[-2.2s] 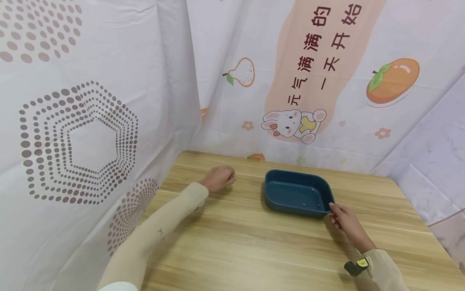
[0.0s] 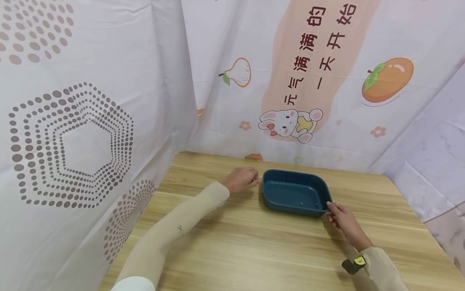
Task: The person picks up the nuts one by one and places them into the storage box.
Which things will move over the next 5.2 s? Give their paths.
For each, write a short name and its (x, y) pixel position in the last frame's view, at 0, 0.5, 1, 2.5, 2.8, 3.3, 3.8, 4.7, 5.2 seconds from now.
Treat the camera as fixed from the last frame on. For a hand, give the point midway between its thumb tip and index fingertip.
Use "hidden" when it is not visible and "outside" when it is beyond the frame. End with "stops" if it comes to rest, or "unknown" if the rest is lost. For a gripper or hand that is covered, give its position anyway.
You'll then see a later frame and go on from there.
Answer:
left hand: (255, 181) (261, 185) (264, 186) (249, 183) (237, 183) (225, 185) (219, 189) stops

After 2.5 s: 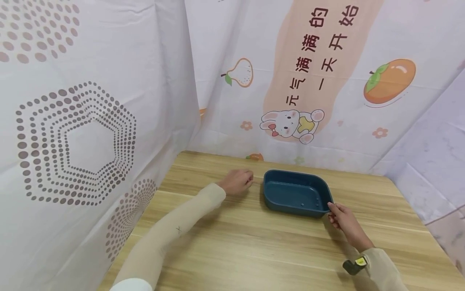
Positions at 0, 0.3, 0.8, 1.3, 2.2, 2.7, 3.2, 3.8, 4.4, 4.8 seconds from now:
left hand: (250, 183) (239, 183) (227, 185) (221, 188) (220, 189) (218, 189) stops

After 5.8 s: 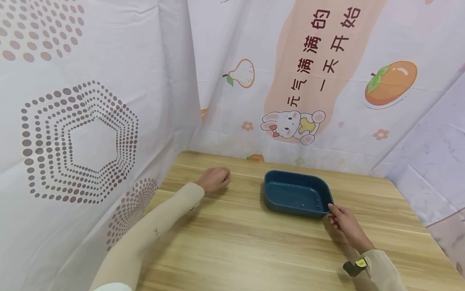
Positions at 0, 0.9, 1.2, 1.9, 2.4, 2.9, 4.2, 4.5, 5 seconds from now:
small silver metal nut: (230, 179) (244, 178) (253, 177) (267, 180) (269, 184) hidden (303, 205) stops
left hand: (226, 181) (242, 178) (250, 176) (266, 180) (268, 186) (267, 189) (249, 184) (237, 184) (225, 187)

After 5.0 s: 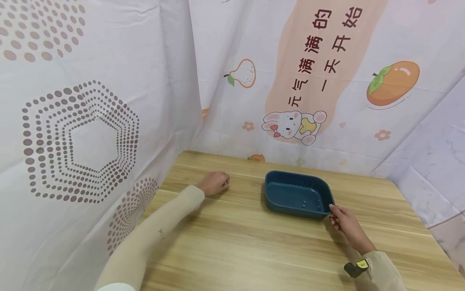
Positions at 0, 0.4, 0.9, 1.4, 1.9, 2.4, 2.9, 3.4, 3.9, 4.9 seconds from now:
small silver metal nut: hidden hidden hidden hidden hidden (226, 189) (224, 187) (226, 185) (231, 182) (244, 178)
left hand: (226, 187) (224, 189) (224, 192) (224, 190) (223, 190) (223, 190) (223, 188) (224, 185) (228, 182) (242, 179)

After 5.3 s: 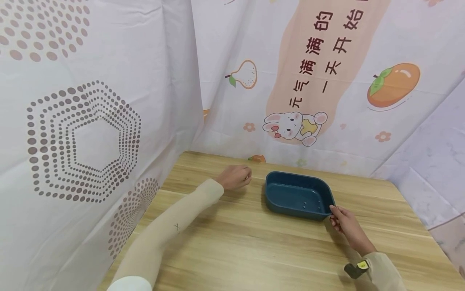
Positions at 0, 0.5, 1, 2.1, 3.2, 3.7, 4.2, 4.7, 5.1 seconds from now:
small silver metal nut: (251, 179) (259, 179) (266, 183) (269, 186) (307, 203) stops
left hand: (248, 179) (257, 179) (264, 184) (268, 188) (250, 186) (234, 186) (220, 188) (214, 190) (216, 189)

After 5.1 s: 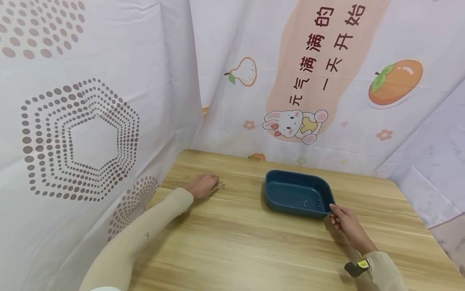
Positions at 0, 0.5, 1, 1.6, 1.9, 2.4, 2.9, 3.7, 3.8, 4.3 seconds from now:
small silver metal nut: hidden hidden hidden hidden hidden (220, 185) (220, 184) (231, 181) (233, 180) (241, 180)
left hand: (215, 188) (220, 189) (221, 188) (218, 188) (218, 188) (217, 187) (216, 185) (228, 182) (229, 182) (238, 181)

